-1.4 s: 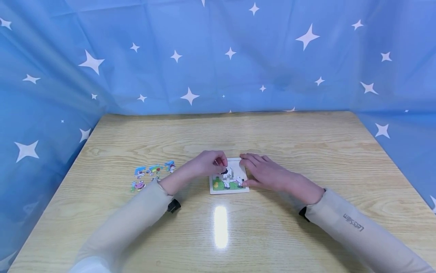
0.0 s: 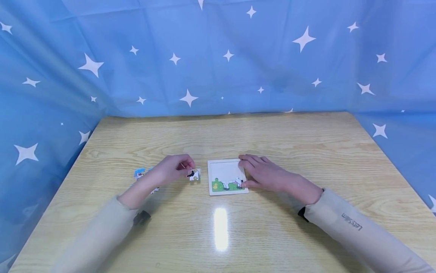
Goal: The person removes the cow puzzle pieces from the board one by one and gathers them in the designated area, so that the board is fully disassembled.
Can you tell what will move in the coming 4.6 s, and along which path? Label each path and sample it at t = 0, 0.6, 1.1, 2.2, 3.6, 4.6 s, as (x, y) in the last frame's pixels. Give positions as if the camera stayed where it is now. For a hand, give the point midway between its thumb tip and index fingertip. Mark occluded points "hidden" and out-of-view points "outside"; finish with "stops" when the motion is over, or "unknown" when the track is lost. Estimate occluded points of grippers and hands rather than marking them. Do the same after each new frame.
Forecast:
white puzzle piece with black cow spot: (194, 175) (183, 179) (175, 181) (170, 183) stops
left hand: (197, 172) (186, 175) (178, 179) (173, 180) (188, 182) (210, 184)

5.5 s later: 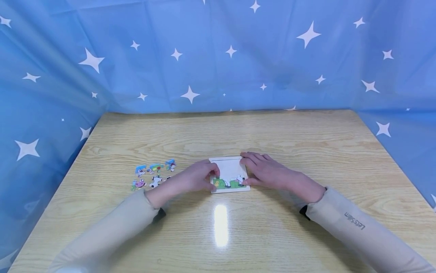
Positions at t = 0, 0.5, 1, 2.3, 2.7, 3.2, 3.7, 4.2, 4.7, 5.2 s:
green puzzle piece with yellow patch: (219, 184) (219, 184) (219, 184) (218, 183) (211, 186) (200, 188) (188, 191) (174, 194) (155, 193) (143, 195)
left hand: (222, 185) (223, 186) (223, 186) (221, 180) (215, 183) (204, 184) (193, 187) (179, 190) (161, 189) (149, 192)
right hand: (247, 172) (247, 172) (244, 179) stops

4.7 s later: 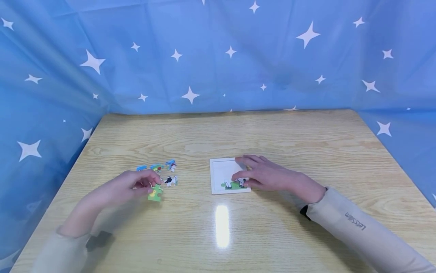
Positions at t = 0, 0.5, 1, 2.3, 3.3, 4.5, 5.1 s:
green puzzle piece with yellow patch: (155, 193) (143, 195) (136, 197) (133, 200) (136, 197) stops
left hand: (161, 190) (150, 192) (142, 193) (133, 194) (149, 191) (194, 185) (208, 188)

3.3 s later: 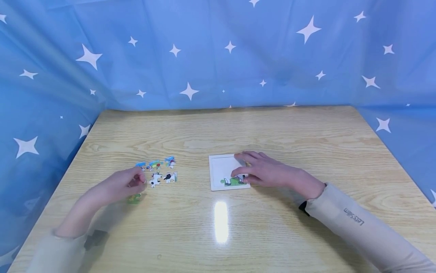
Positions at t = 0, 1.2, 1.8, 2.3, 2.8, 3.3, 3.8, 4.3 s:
left hand: (148, 188) (193, 182) (207, 184) (216, 184) (220, 183) (227, 184) stops

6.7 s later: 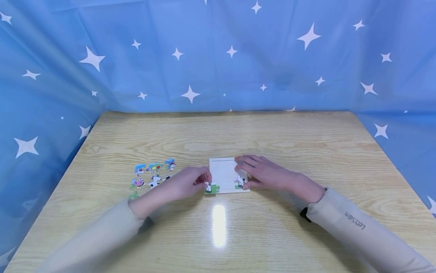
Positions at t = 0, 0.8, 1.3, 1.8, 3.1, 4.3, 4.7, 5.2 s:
puzzle piece with cow front legs and grass: (211, 188) (191, 189) (178, 191) (168, 191) (154, 198) (156, 201) (156, 201) hidden
left hand: (213, 185) (193, 187) (180, 189) (169, 189) (156, 197) (161, 193) (177, 192) (202, 188)

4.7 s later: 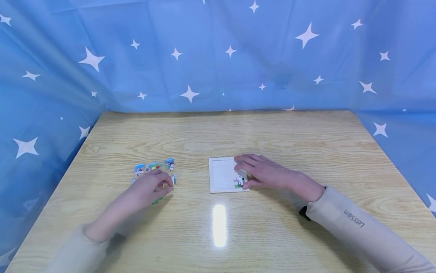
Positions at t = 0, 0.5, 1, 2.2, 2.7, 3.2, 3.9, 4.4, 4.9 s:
left hand: (176, 191) (201, 187) (222, 181) (238, 188) (239, 187) (239, 188) (242, 183) stops

